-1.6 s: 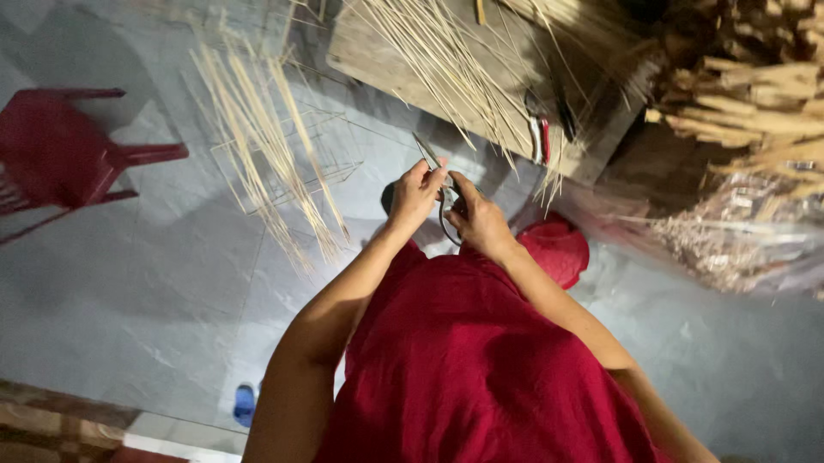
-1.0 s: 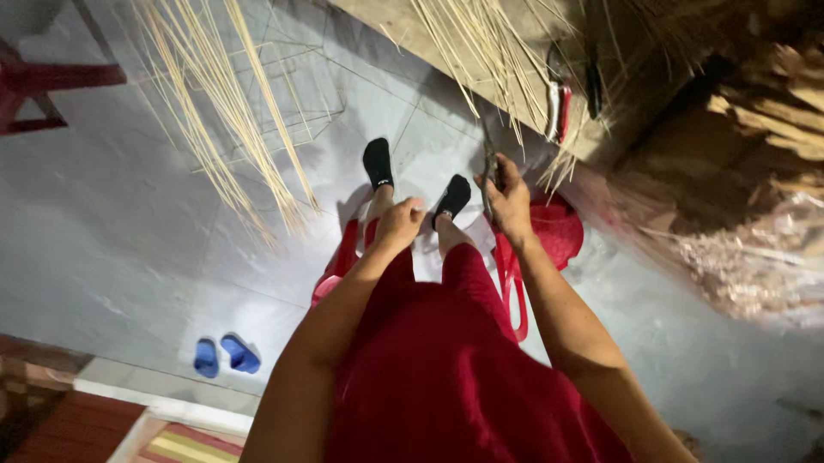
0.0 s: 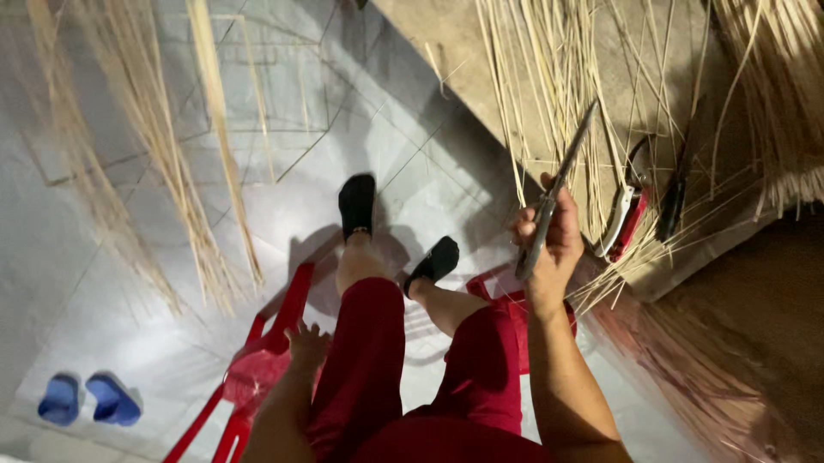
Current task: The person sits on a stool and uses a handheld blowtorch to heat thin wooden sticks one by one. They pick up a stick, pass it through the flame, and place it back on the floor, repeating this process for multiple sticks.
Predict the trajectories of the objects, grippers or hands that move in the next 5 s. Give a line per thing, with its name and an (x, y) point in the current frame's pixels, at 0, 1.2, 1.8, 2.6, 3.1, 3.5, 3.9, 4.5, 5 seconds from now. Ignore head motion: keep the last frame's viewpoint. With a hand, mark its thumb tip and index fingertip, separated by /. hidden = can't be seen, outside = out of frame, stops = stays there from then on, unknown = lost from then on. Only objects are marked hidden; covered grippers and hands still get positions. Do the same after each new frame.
metal scissors: (554, 195) (581, 228) (625, 315) (634, 209) (580, 237) stops
red plastic chair with slatted back: (257, 367) (296, 324) outside stops
left hand: (342, 332)/(337, 320) (335, 299)/(342, 301) (314, 354)/(319, 327) (462, 275)/(475, 267) (407, 203)/(419, 189) (415, 179)/(426, 165) (459, 214)/(471, 202) (454, 216)/(465, 207) (358, 229)/(369, 213)
right hand: (525, 220)/(552, 180) (552, 251)/(578, 212) (593, 321)/(628, 291) (621, 209)/(709, 184) (444, 236)/(448, 217) (508, 142)/(536, 154) (567, 155)/(585, 168) (541, 210)/(567, 216) (392, 310)/(409, 282)

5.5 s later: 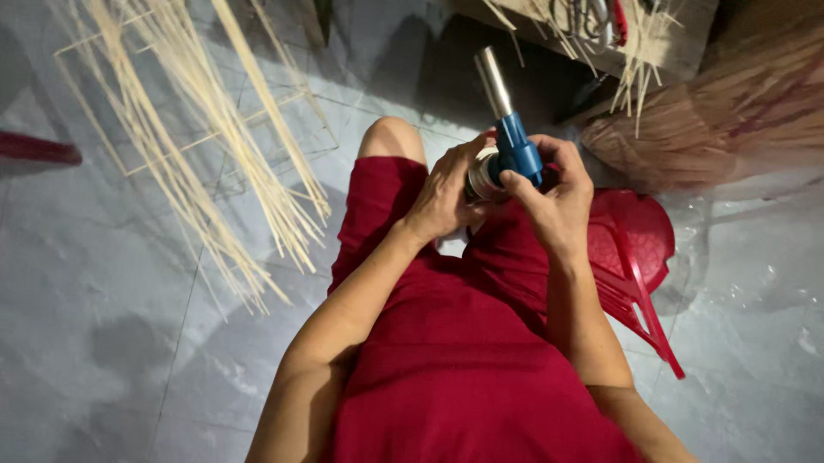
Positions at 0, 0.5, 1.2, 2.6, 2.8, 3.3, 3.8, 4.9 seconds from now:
blue blowtorch on gas canister: (512, 154) (492, 169) (486, 182) (482, 180) (481, 182) (480, 182) (481, 182) (485, 187)
left hand: (501, 208)/(485, 135) (490, 216)/(474, 151) (497, 216)/(464, 139) (499, 208)/(464, 142) (499, 210)/(462, 143) (498, 212)/(461, 142) (498, 210)/(461, 142) (501, 205)/(472, 147)
right hand: (507, 174)/(530, 143) (509, 209)/(512, 209) (496, 213)/(512, 225) (497, 210)/(497, 225) (491, 213)/(506, 228) (485, 214)/(512, 228) (489, 212)/(510, 230) (487, 219)/(508, 239)

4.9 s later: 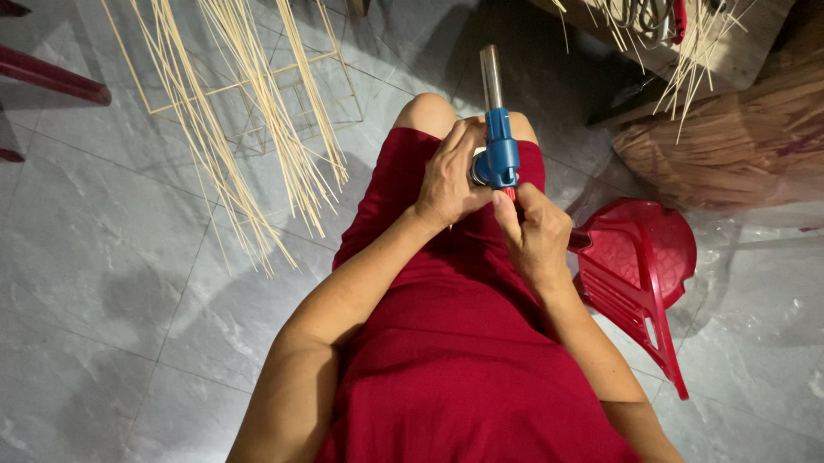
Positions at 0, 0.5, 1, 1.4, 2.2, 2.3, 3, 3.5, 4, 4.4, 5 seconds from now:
left hand: (512, 179)/(484, 118) (514, 181)/(484, 117) (514, 181)/(483, 107) (513, 177)/(480, 108) (503, 197)/(471, 93) (503, 211)/(474, 100) (484, 212)/(488, 138) (483, 213)/(488, 141) (485, 216)/(492, 148) (486, 211)/(480, 122) (487, 209)/(485, 128)
right hand: (498, 192)/(519, 213) (496, 194)/(519, 213) (501, 187)/(509, 200) (503, 183)/(502, 197) (478, 200)/(511, 118) (468, 200)/(489, 122) (463, 181)/(479, 142) (458, 183)/(477, 142) (462, 196)/(479, 130) (492, 209)/(529, 170) (502, 190)/(519, 212)

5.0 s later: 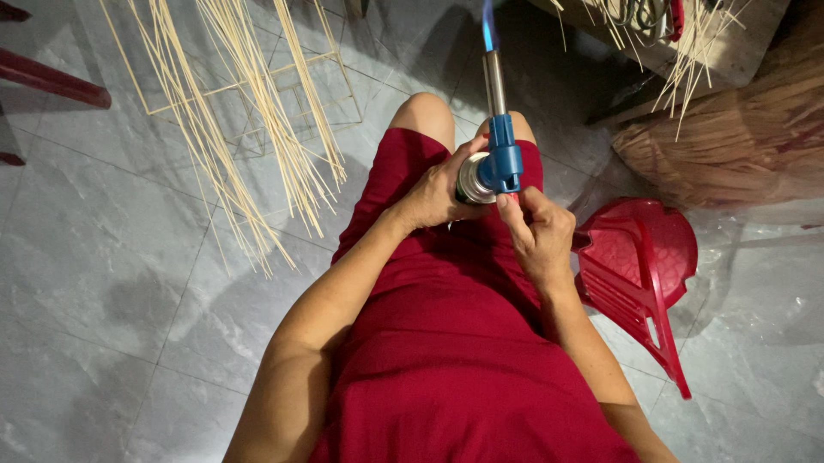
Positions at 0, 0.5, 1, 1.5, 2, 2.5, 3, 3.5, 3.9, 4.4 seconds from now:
left hand: (489, 213)/(487, 133) (493, 214)/(488, 135) (493, 216)/(489, 136) (494, 215)/(489, 137) (504, 213)/(475, 112) (507, 204)/(493, 117) stops

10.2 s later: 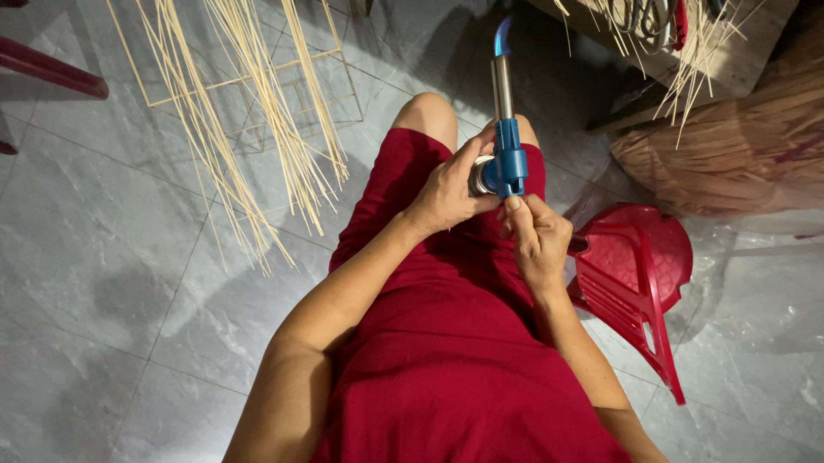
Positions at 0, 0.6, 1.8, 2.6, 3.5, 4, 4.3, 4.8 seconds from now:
blue blowtorch on gas canister: (506, 167) (508, 169) (516, 162) (530, 130) (522, 133) (523, 131) (520, 128) (508, 126)
bamboo box frame with thin sticks: (230, 44) (230, 44) (230, 44) (230, 44) (232, 43) (222, 42) (212, 48) (191, 75)
left hand: (505, 197)/(496, 126) (507, 203)/(496, 117) (319, 194)/(302, 163) (346, 104)/(343, 84) (344, 47)/(326, 8) (327, 72)/(320, 25) (320, 89)/(310, 43) (291, 107)/(286, 62)
right hand: (514, 197)/(503, 215) (498, 225)/(524, 212) (486, 180)/(501, 132) (498, 144)/(514, 99) (490, 151)/(508, 104) (491, 149)/(509, 101) (489, 147)/(504, 101) (479, 147)/(489, 99)

